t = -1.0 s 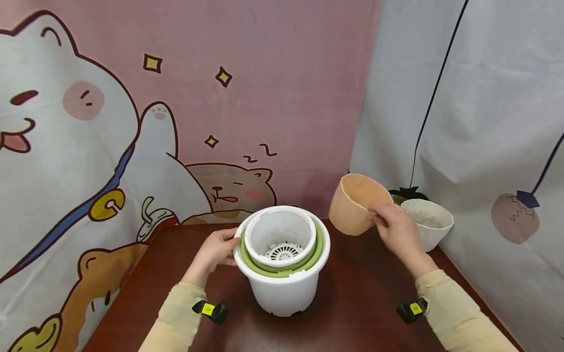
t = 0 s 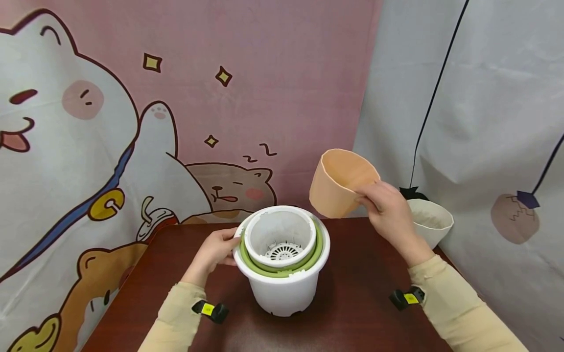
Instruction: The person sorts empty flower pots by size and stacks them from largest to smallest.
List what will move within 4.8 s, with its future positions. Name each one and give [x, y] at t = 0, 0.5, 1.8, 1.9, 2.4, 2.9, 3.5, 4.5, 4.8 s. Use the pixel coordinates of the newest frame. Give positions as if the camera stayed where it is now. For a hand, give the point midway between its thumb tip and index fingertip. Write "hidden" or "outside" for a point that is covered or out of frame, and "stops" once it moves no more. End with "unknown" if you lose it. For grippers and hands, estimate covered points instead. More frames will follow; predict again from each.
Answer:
peach plastic flower pot: [342, 183] [334, 178] [300, 189] [298, 191] [289, 203] [284, 215] [283, 224] [281, 230] [280, 232]
right hand: [363, 197] [356, 193] [323, 204] [321, 206] [313, 216] [308, 226] [305, 235] [303, 243] [302, 245]

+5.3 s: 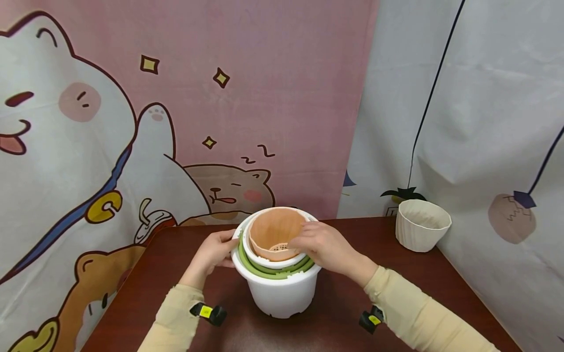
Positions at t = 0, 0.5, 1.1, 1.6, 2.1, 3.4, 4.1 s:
right hand: [300, 248] [300, 248] [297, 249] [296, 252] [304, 247] [342, 239] [356, 243]

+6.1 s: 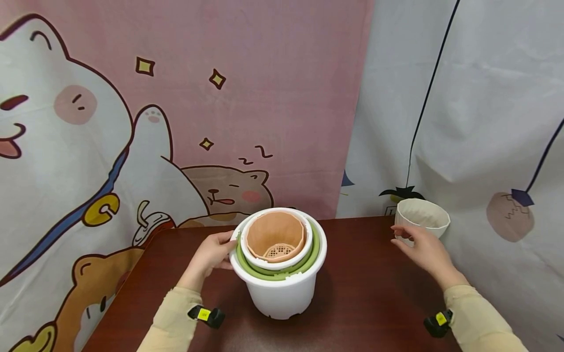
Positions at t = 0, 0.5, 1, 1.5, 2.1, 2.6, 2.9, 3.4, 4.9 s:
cream ribbed flower pot: [421, 224] [421, 224] [421, 224] [421, 224] [421, 224] [421, 224] [421, 225] [420, 225] [399, 225]
right hand: [400, 236] [412, 228] [418, 223] [418, 224] [416, 226] [417, 228] [419, 229] [423, 232] [410, 229]

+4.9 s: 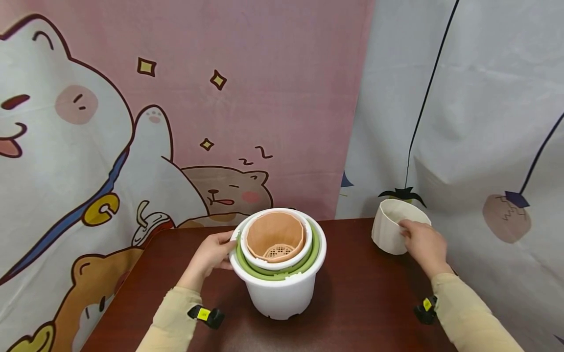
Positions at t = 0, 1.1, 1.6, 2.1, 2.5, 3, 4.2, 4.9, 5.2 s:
cream ribbed flower pot: [398, 226] [374, 219] [359, 208] [345, 196] [330, 188] [310, 188] [276, 211] [273, 219] [272, 222]
right hand: [409, 230] [388, 225] [377, 218] [367, 208] [356, 201] [338, 199] [305, 220] [300, 227] [299, 229]

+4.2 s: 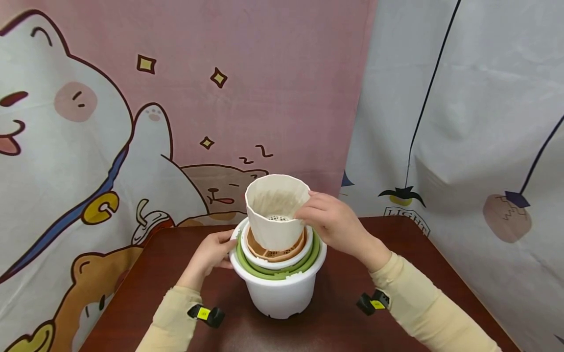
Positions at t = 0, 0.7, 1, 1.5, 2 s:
cream ribbed flower pot: [278, 210] [274, 219] [273, 221] [272, 227] hidden
right hand: [306, 219] [301, 226] [300, 228] [297, 233] unknown

